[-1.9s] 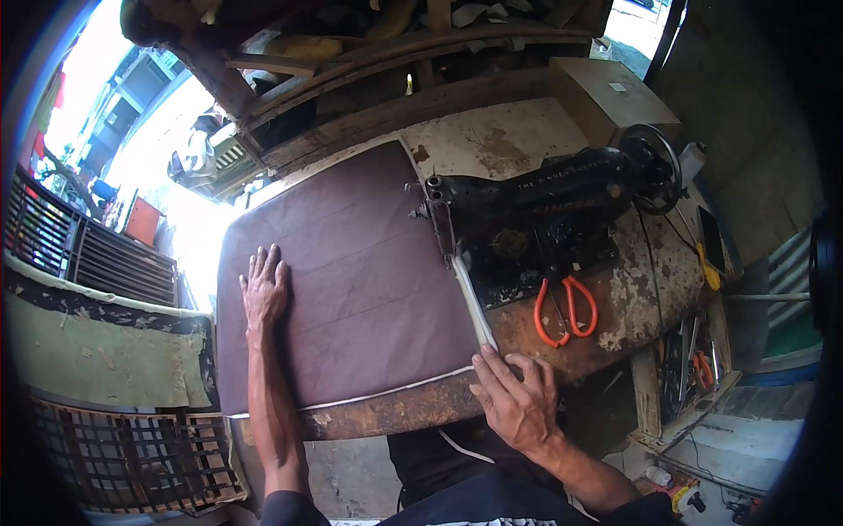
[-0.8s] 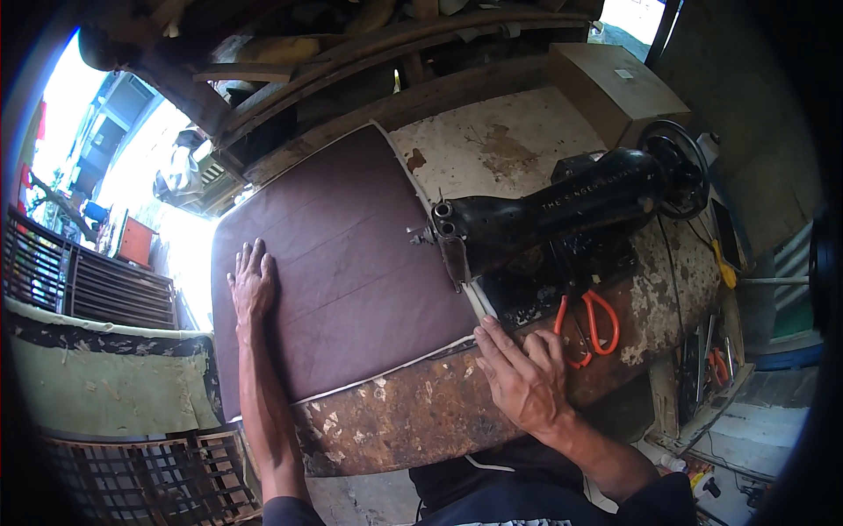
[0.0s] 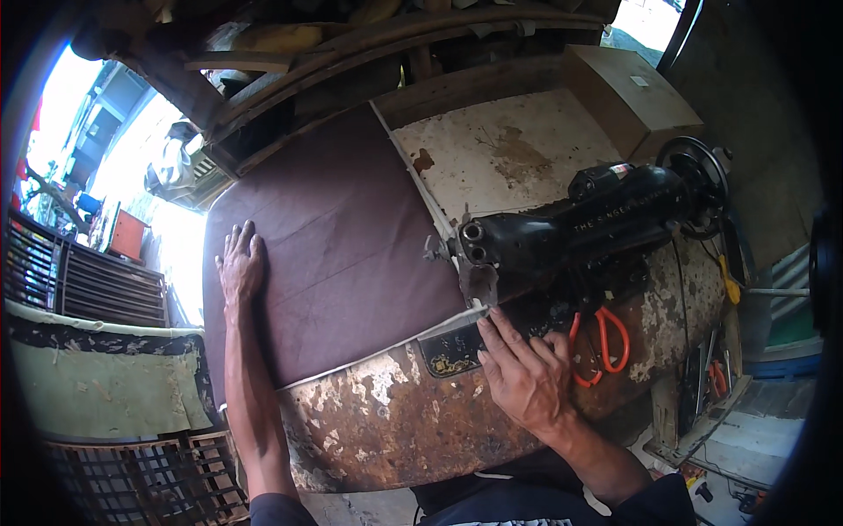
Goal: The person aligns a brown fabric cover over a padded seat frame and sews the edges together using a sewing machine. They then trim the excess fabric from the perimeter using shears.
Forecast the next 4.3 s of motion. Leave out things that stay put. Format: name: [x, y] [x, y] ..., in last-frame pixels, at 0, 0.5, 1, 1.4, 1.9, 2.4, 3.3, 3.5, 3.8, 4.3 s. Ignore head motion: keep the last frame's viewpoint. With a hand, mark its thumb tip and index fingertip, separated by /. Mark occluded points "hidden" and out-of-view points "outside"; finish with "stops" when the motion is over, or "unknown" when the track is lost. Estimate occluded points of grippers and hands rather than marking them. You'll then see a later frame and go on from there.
brown padded fabric cover: [336, 256] [327, 265] [289, 345] [294, 367] [273, 343] [254, 336] [320, 409] [329, 403] stops
orange-handled shears: [594, 326] [594, 326] [594, 326] [589, 323] [536, 385] [425, 395] [552, 437] [543, 483] [522, 499] [510, 492]
white fabric edge strip: [435, 221] [412, 192] [354, 257] [364, 262] [320, 253] [301, 265] [443, 376] [447, 375] [436, 359] [442, 366]
right hand: [489, 354]/[489, 322] [503, 254]/[496, 247] [526, 273]/[516, 259] [592, 327]/[604, 296] [536, 400]/[531, 358] [423, 369]/[412, 374] [539, 441]/[560, 414] [533, 492]/[543, 471] [515, 510]/[517, 493] [498, 497]/[501, 485]

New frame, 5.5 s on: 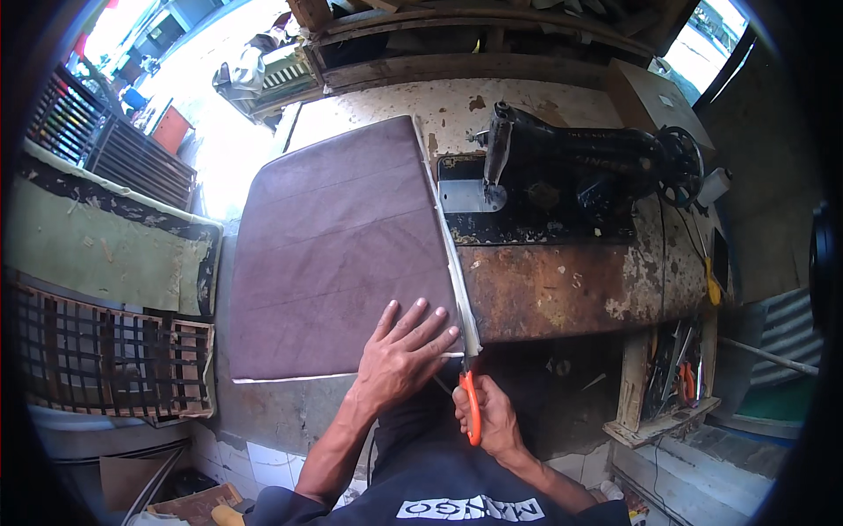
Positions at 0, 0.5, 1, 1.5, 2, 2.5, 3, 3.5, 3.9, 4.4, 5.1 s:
brown padded fabric cover: [345, 252] [342, 256] [342, 266] [346, 279] [350, 289] [352, 307] [348, 309] [371, 333] [386, 325] [386, 306] [383, 310]
orange-handled shears: [469, 384] [471, 380] [473, 376] [471, 368] [470, 364] [465, 360] [480, 366] [515, 409] [505, 447] [482, 423] [488, 412]
white fabric edge strip: [453, 256] [453, 264] [459, 275] [470, 297] [471, 293] [470, 277] [470, 293] [502, 349] [506, 386] [509, 284] [519, 326]
left hand: [439, 360]/[454, 330] [440, 365]/[456, 335] [442, 386]/[458, 356] [441, 415]/[460, 389] [431, 445]/[454, 423] [411, 470]/[437, 451] [410, 467]/[435, 441] [512, 345]/[528, 315] [490, 393]/[488, 369] [515, 389]/[517, 379] [554, 410]/[556, 401]
right hand: [452, 390]/[459, 390] [455, 386]/[458, 389] [459, 384]/[460, 384] [459, 373]/[461, 377] [456, 366]/[459, 373] [453, 359]/[454, 365] [467, 373]/[472, 376] [493, 427]/[524, 405] [483, 469]/[517, 443] [457, 432]/[483, 417] [473, 417]/[484, 397]

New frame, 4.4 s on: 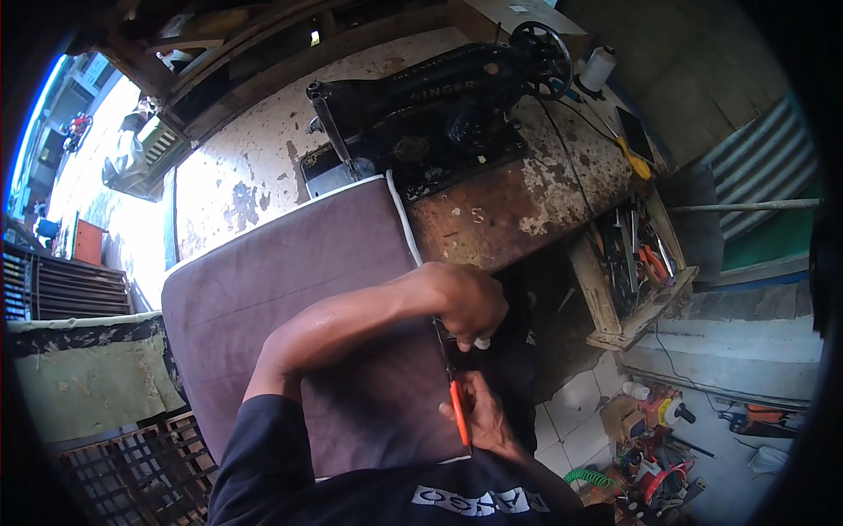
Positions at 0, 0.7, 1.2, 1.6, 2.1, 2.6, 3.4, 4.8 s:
brown padded fabric cover: [306, 322] [302, 328] [295, 327] [278, 336] [269, 340] [267, 339] [267, 339] [268, 252]
orange-handled shears: [456, 392] [456, 379] [450, 310] [436, 278] [431, 249] [479, 223] [452, 264] [510, 191]
white fabric edge strip: [412, 250] [440, 286] [460, 272] [477, 266] [482, 274] [514, 338] [497, 364] hidden
left hand: [465, 349]/[463, 338] [513, 353]/[512, 344] [548, 351]/[538, 339] [554, 420]/[555, 405] [546, 481]/[555, 467] outside outside [317, 301]/[313, 283]
right hand: [434, 411]/[455, 385] [444, 390]/[446, 367] [431, 326]/[447, 316] [405, 282]/[431, 281] [398, 253]/[422, 250] [455, 232]/[456, 215] [422, 280]/[446, 271] [441, 349]/[449, 325]

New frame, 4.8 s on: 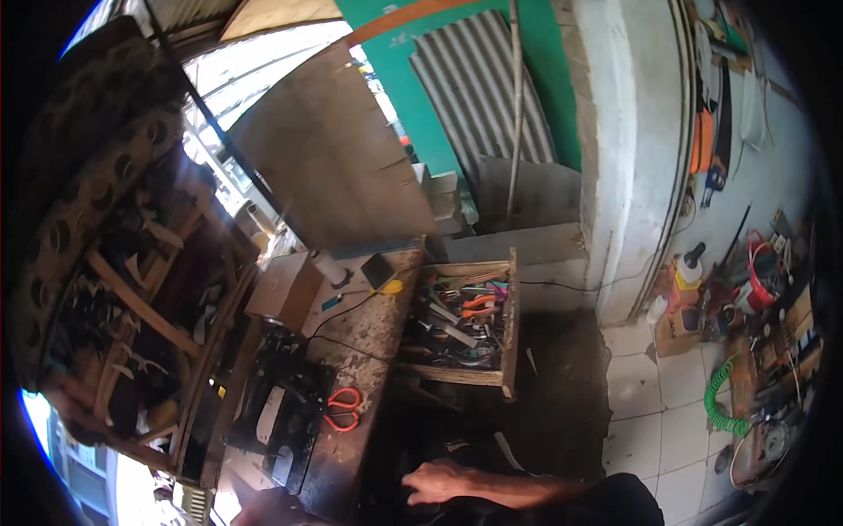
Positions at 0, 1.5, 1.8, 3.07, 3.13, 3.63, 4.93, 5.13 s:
brown padded fabric cover: [263, 510] outside outside outside [364, 525] hidden hidden [360, 525]
black sewing machine handwheel: [283, 345] [283, 345] [283, 345] [283, 345] [283, 345] [283, 345] [313, 300] [309, 308]
left hand: [302, 520]/[297, 514] [311, 495]/[294, 490] [314, 480]/[294, 473] [310, 466]/[293, 459] [310, 462]/[294, 455] unknown
right hand: [409, 501]/[410, 484] [382, 475]/[379, 460] [327, 486]/[312, 465] [283, 415]/[282, 414] [280, 418]/[270, 413] [272, 426]/[269, 426] [284, 287]/[296, 288] [282, 291]/[296, 293]

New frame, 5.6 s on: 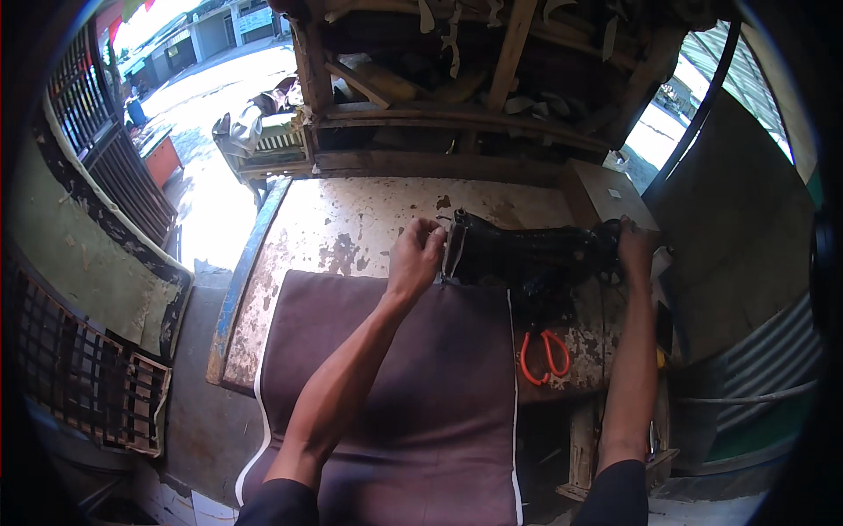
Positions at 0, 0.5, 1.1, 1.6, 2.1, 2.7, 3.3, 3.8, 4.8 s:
orange-handled shears: [541, 345] [541, 345] [534, 344] [482, 408] [518, 374] [570, 357] stops
left hand: [442, 232]/[440, 231] [470, 399]/[476, 386] [460, 358]/[459, 355] [419, 291]/[414, 289] [425, 299]/[425, 295] [448, 290]/[449, 284] stops
right hand: [624, 220]/[623, 226] [474, 355]/[467, 351] [535, 355]/[549, 325] [511, 423]/[471, 397] [504, 383]/[516, 361] [542, 360]/[556, 348] stops

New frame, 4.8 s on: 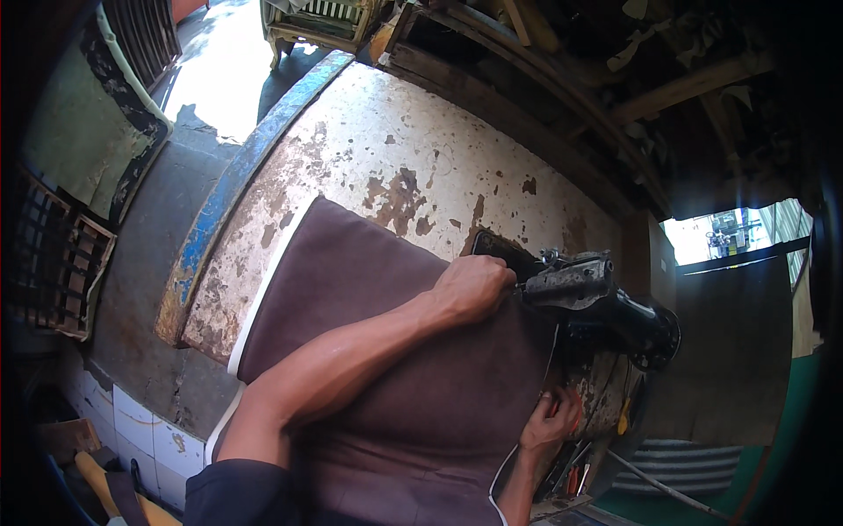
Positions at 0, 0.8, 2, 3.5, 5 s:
brown padded fabric cover: [398, 379] [398, 379] [398, 379] [403, 358] [390, 361]
right hand: [548, 396]/[560, 389] [524, 343]/[532, 331] [525, 342]/[533, 332] [510, 297]/[514, 297] [461, 348]/[461, 342]

